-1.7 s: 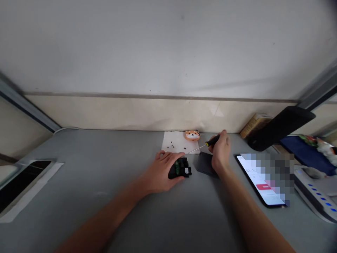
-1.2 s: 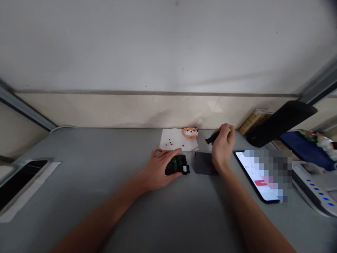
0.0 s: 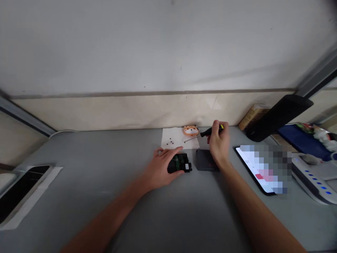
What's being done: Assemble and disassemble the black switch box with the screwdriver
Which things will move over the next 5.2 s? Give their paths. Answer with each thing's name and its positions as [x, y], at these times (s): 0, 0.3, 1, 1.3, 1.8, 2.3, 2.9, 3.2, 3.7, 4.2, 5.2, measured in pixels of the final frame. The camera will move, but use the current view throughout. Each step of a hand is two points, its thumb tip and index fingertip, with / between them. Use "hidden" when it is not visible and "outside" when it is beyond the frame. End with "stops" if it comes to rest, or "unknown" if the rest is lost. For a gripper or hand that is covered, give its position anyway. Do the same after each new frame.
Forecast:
black and yellow screwdriver: [204, 134] [204, 133] [198, 137] [197, 139] [195, 141] [197, 144] [195, 146] [194, 147] [192, 147] [191, 143] [196, 146]
small black screw: [185, 142] [184, 141] [176, 149] [176, 151] [176, 153] [185, 156] hidden hidden hidden hidden hidden
left hand: [181, 170]/[182, 148] [181, 170]/[182, 150] [173, 155]/[175, 150] [174, 153]/[174, 156] [173, 154]/[174, 156] [184, 168]/[183, 152] [183, 169]/[184, 153] [183, 169]/[184, 153] [183, 170]/[181, 159] [183, 168]/[183, 162] [182, 169]/[182, 164]
right hand: [216, 118]/[213, 127] [215, 119]/[213, 127] [212, 119]/[208, 132] [210, 119]/[207, 132] [207, 121]/[205, 132] [206, 127]/[204, 133] [197, 131]/[197, 133] [195, 132]/[196, 134] [192, 132]/[195, 136] [191, 128]/[191, 137] [197, 125]/[198, 135]

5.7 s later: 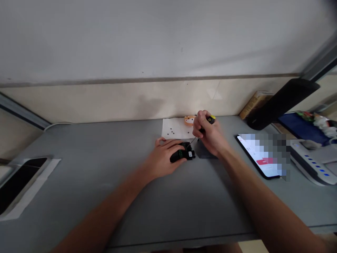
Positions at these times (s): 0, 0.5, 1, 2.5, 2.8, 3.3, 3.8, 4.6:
black and yellow screwdriver: [201, 131] [199, 133] [199, 132] [195, 130] [199, 132] [201, 133] [201, 132] [204, 122]
left hand: [185, 157]/[185, 151] [183, 157]/[186, 151] [182, 157]/[186, 151] [181, 156]/[185, 152] [181, 156]/[185, 152] [181, 156]/[184, 152] [181, 156]/[184, 151] [176, 147]/[180, 145]
right hand: [201, 108]/[202, 122] [203, 109]/[204, 122] [204, 109]/[202, 122] [205, 104]/[197, 117] [200, 109]/[200, 123] [200, 108]/[206, 122] [203, 110]/[201, 125] [213, 106]/[210, 118]

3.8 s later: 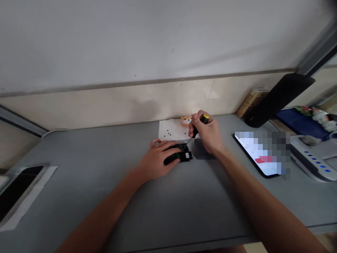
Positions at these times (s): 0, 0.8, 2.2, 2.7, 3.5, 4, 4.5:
black and yellow screwdriver: [195, 132] [199, 122] [183, 130] [181, 132] [172, 133] stops
small black screw: [184, 133] [184, 133] [168, 145] [167, 147] hidden hidden hidden
left hand: [178, 157]/[182, 152] [172, 148]/[177, 147] [158, 143]/[166, 145] [160, 146]/[168, 147] stops
right hand: [195, 110]/[195, 125] [207, 105]/[205, 117] [190, 113]/[186, 124] [186, 116]/[185, 127] [169, 108]/[176, 120] [177, 106]/[170, 120] [175, 107]/[177, 119]

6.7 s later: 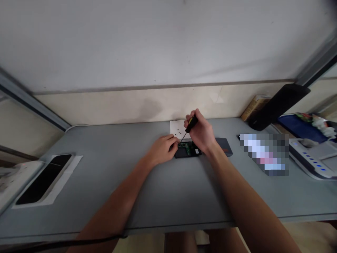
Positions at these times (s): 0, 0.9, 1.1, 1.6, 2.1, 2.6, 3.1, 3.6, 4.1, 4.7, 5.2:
black and yellow screwdriver: [189, 128] [187, 129] [193, 124] [226, 144] [214, 134] [202, 126] [200, 128] [204, 128] [203, 130] [198, 126] [201, 125]
black switch box base with circuit board: [187, 150] [187, 150] [187, 150] [191, 150] [193, 152] [194, 150] [193, 145] [192, 142] stops
dark gray switch box cover: [221, 147] [221, 147] [221, 147] [214, 146] [195, 147] [195, 146] [194, 142] [192, 136] stops
small black screw: [181, 133] [181, 133] [181, 133] [181, 133] [181, 133] [181, 133] [181, 132] [181, 136] [180, 141] hidden hidden
left hand: [175, 143]/[180, 145] [173, 145]/[179, 146] [177, 146]/[180, 145] [181, 160]/[184, 136] [188, 162]/[188, 136] [186, 146]/[188, 143] [184, 142]/[185, 144] [178, 137]/[180, 135] [180, 142]/[184, 140] [180, 142]/[184, 144] [181, 142]/[183, 145]
right hand: [198, 105]/[193, 116] [184, 114]/[187, 119] [187, 123]/[184, 124] [222, 151]/[214, 143] [202, 132]/[196, 129] [213, 112]/[203, 125] [210, 114]/[202, 126] [213, 115]/[208, 124] [211, 118]/[206, 125] [205, 114]/[199, 126] [213, 110]/[202, 123]

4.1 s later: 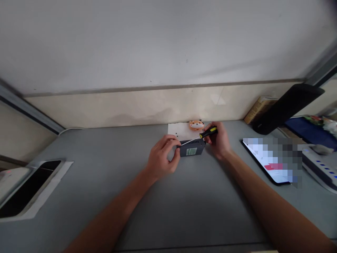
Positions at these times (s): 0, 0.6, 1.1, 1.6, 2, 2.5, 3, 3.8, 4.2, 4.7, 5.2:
black and yellow screwdriver: [203, 135] [198, 130] [200, 129] [217, 129] [213, 132] [212, 134] [213, 132] [195, 130] [204, 127] [212, 129] [202, 133]
black switch box base with circuit board: [191, 149] [191, 148] [191, 149] [186, 150] [184, 151] [186, 151] [184, 151] [186, 152] [190, 152] [191, 151] [189, 147]
dark gray switch box cover: [190, 143] [191, 142] [192, 142] [187, 142] [186, 144] [187, 144] [186, 144] [186, 143] [191, 159] [195, 158] [190, 152]
small black screw: [177, 136] [177, 136] [179, 133] [193, 136] [191, 142] [190, 145] hidden hidden hidden hidden hidden
small black screw: [176, 134] [176, 134] [176, 134] [176, 134] [176, 134] [176, 134] [176, 134] [177, 132] [183, 128] [188, 135] [178, 144]
left hand: [176, 148]/[181, 147] [176, 148]/[181, 151] [178, 148]/[180, 152] [171, 148]/[174, 152] [180, 147]/[184, 146] [183, 146]/[187, 148] [181, 147]/[191, 147] [175, 151]/[178, 146] [178, 147]/[178, 148] [183, 159]/[182, 148] [175, 138]/[177, 150]
right hand: [211, 122]/[206, 130] [205, 117]/[198, 130] [214, 113]/[202, 127] [229, 112]/[224, 125] [223, 119]/[220, 127] [220, 120]/[219, 128] [222, 118]/[218, 127] [203, 119]/[196, 129] [217, 114]/[207, 125] [226, 112]/[218, 126] [216, 111]/[206, 130]

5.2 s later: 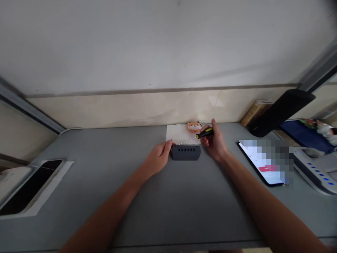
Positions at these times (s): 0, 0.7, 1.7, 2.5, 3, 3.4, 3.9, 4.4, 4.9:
black and yellow screwdriver: [199, 136] [197, 137] [191, 136] [206, 135] [206, 135] [211, 134] [213, 132] [214, 131] [215, 135]
black switch box base with circuit board: [186, 148] [186, 148] [187, 147] [181, 149] [181, 150] [181, 149] [184, 149] [186, 157] [186, 159]
small black screw: [172, 140] [172, 140] [172, 139] [186, 145] hidden hidden hidden hidden hidden
left hand: [172, 140]/[174, 151] [168, 145]/[175, 148] [174, 152]/[185, 151] [176, 153]/[185, 147] [177, 154]/[189, 146] [182, 154]/[190, 148] [173, 155]/[182, 147] [175, 149]/[175, 146] [175, 150]/[178, 147]
right hand: [212, 115]/[203, 132] [209, 116]/[200, 133] [200, 123]/[192, 134] [218, 114]/[210, 132] [219, 113]/[211, 132] [225, 116]/[216, 131] [225, 116]/[219, 130] [233, 113]/[220, 129] [233, 124]/[219, 133]

